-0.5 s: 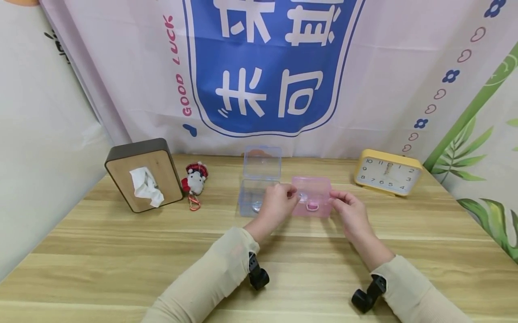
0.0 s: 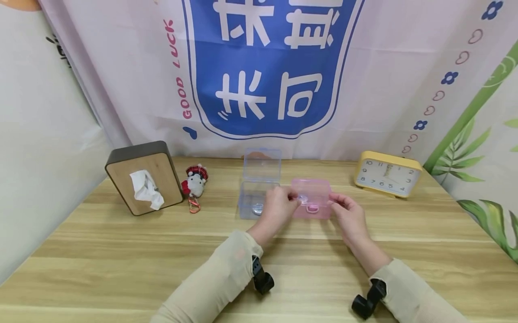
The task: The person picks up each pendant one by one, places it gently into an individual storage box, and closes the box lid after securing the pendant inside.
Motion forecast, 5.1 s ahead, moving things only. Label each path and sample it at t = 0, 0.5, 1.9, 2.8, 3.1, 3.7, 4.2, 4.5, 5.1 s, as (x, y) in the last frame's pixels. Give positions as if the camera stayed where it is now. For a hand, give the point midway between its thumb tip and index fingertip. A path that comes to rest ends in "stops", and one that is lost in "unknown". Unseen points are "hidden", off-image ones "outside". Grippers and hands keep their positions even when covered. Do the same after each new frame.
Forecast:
blue translucent storage box: (259, 185) (259, 185) (259, 185) (259, 185) (261, 185) (262, 185) (261, 187) (261, 190) (261, 197)
left hand: (292, 200) (294, 202) (246, 189) (238, 197) stops
right hand: (322, 199) (322, 199) (303, 164) (278, 155) (273, 156) (272, 153) (272, 157) (272, 163) (272, 174)

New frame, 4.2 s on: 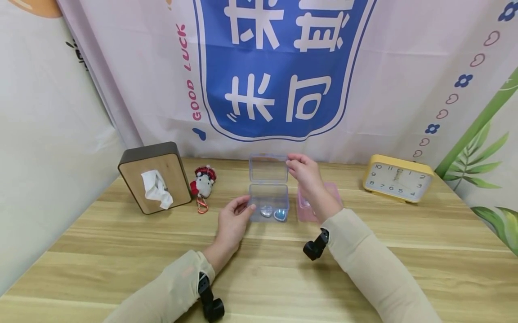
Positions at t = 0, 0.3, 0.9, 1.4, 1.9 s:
blue translucent storage box: (269, 188) (269, 192) (269, 199) stops
left hand: (245, 202) (246, 202) (246, 201) (241, 187) (245, 186)
right hand: (280, 159) (280, 164) (280, 176) (278, 182) (277, 187)

